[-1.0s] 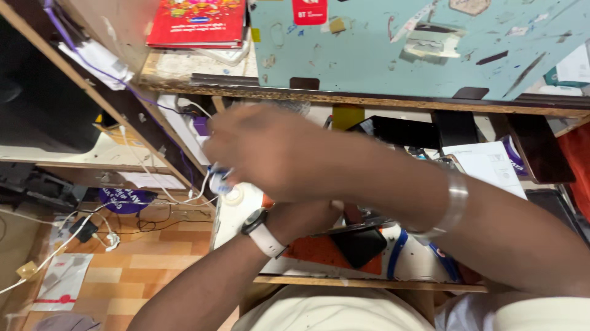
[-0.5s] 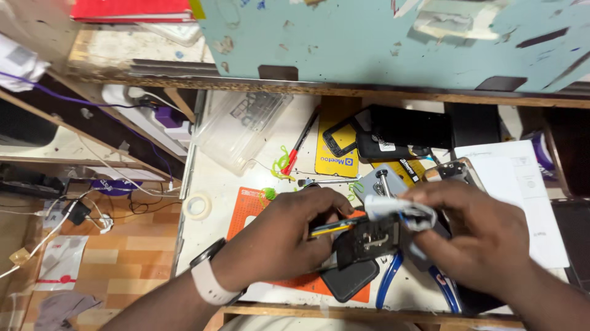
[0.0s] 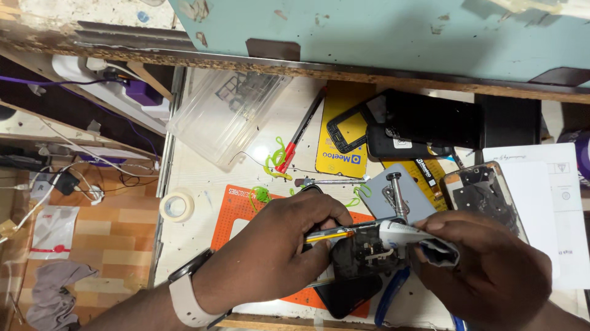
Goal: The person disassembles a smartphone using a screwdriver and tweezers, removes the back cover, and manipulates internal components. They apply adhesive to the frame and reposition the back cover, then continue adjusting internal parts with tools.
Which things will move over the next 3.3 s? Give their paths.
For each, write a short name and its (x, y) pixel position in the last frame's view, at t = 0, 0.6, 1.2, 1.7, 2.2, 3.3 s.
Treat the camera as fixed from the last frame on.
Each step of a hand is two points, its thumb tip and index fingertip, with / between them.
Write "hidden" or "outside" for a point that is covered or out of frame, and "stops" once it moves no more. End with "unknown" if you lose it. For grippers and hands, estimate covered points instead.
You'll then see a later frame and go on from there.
white adhesive tube: (417, 239) (410, 237) (406, 252) (415, 251) (429, 245) (455, 225)
right hand: (412, 257)/(440, 223) (410, 251)/(428, 225) (414, 274)/(428, 238) (416, 273)/(423, 245) (424, 258)/(452, 229) (447, 233)/(471, 207)

